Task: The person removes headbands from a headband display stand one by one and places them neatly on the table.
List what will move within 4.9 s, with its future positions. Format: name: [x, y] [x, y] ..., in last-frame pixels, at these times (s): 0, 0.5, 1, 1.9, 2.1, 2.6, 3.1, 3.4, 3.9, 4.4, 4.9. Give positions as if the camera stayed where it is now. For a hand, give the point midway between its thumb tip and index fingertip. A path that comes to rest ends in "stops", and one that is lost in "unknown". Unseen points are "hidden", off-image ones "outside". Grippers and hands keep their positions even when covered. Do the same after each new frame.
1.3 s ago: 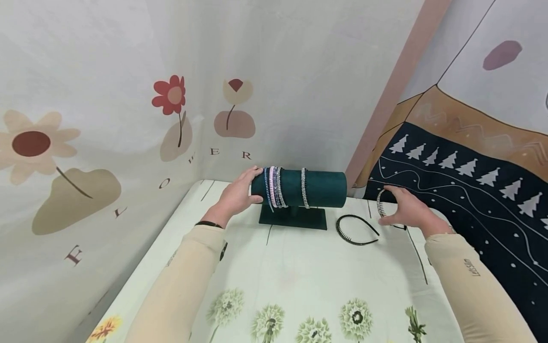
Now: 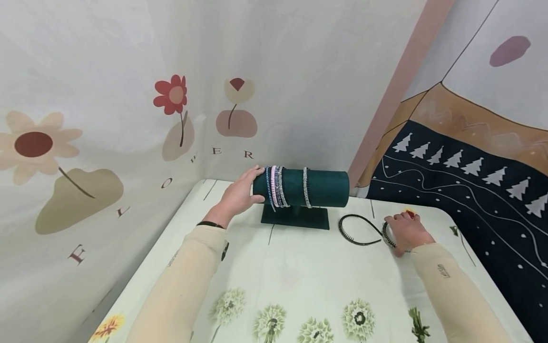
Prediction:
rhinestone toothed headband: [389, 235] [385, 235] [387, 238] [384, 239] [382, 239] [379, 240] [379, 241] [391, 237] stops
right hand: [385, 237] [385, 239] [385, 239] [386, 240] [386, 240] [385, 240] [387, 240] [384, 233] [370, 186] [335, 187] [322, 191]

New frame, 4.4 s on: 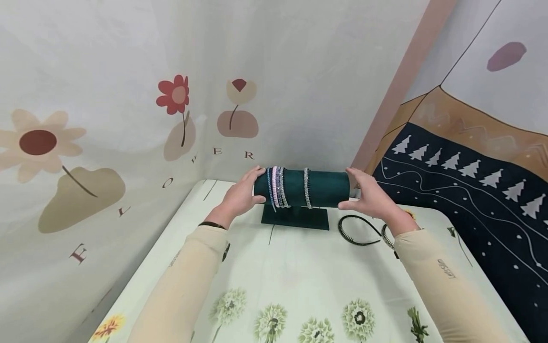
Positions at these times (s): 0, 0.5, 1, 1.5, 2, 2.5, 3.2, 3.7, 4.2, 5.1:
silver rhinestone headband: [307, 188] [307, 188] [307, 188] [307, 188] [305, 189] [311, 190] [330, 189] [327, 187] [344, 187] [354, 186]
right hand: [336, 187] [323, 191] [315, 189] [298, 191] [295, 190] [302, 189] [319, 187] [316, 186] [329, 187] [342, 186]

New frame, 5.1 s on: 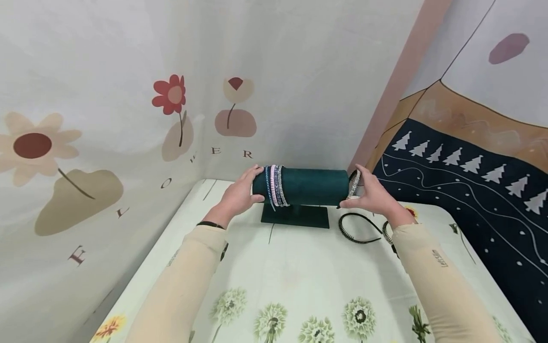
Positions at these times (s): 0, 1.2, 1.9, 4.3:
silver rhinestone headband: [354, 184] [411, 208] [437, 241] hidden
right hand: [341, 184] [409, 208] [443, 244] unknown

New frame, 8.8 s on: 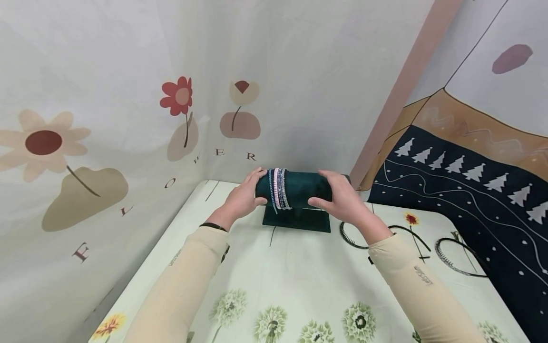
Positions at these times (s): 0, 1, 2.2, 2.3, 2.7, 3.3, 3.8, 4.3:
sparkly beaded headband: [283, 190] [283, 190] [282, 190] [282, 190] [287, 189] [305, 189] [317, 190] [332, 190]
right hand: [307, 187] [290, 185] unknown

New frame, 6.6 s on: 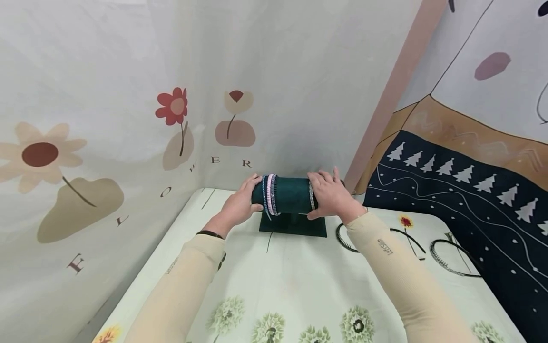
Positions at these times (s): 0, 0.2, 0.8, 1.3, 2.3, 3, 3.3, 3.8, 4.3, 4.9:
sparkly beaded headband: [312, 194] [312, 195] [312, 195] [311, 196] [322, 195] [327, 196] [328, 196] [332, 196] [336, 197] [337, 197]
right hand: [301, 195] [302, 196] [302, 195] [303, 195] [312, 195] [317, 195] [318, 195] [322, 196] stops

